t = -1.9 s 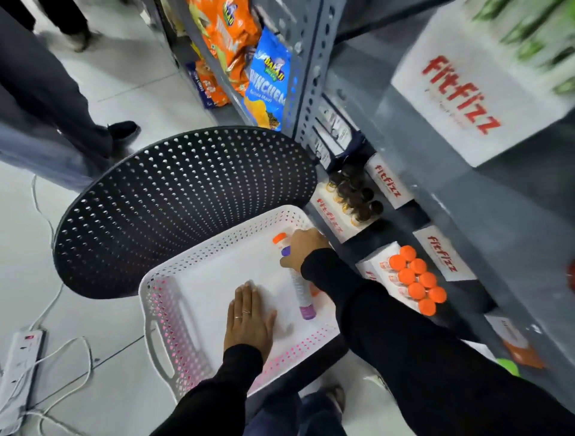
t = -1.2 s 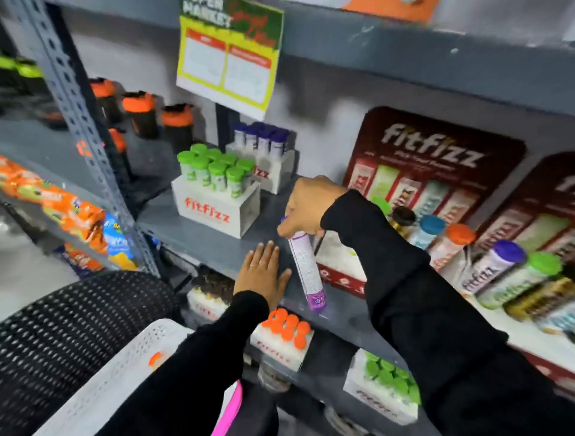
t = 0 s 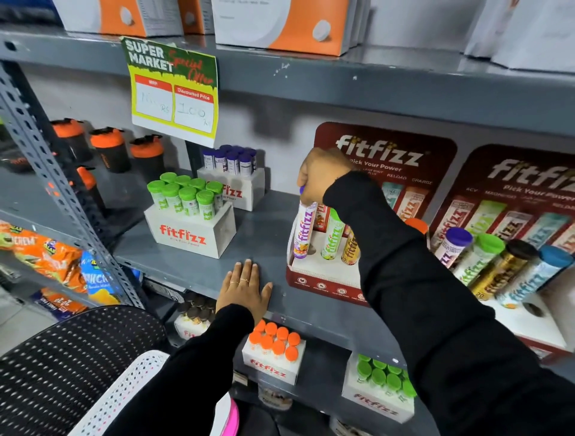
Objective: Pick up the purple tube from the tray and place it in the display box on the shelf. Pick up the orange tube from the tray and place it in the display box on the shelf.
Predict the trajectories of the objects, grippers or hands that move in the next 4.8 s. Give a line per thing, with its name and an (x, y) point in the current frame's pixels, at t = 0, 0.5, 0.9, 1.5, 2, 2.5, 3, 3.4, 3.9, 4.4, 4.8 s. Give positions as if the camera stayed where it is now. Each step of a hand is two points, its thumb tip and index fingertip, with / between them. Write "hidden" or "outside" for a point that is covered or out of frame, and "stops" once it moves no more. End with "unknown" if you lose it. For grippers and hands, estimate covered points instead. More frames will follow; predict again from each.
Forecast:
orange-capped tube: (170, 394) (170, 394) (170, 394) (170, 394) (170, 394) (175, 405) (263, 346) (467, 331) (567, 334) (573, 334) (560, 309)
left hand: (269, 279)/(253, 258) (270, 279)/(253, 257) (270, 278)/(254, 256) (188, 370)/(173, 364) outside outside (220, 363)/(203, 339) (406, 361)/(383, 329) (492, 380)/(463, 359) (485, 377)/(456, 364) (489, 380)/(457, 359)
right hand: (305, 195)/(302, 178) (316, 182)/(318, 172) (316, 190)/(317, 181) (184, 281)/(167, 280) (140, 403)/(146, 395) (146, 394)/(157, 377) (267, 319)/(251, 319) (502, 314)/(459, 297) outside outside outside

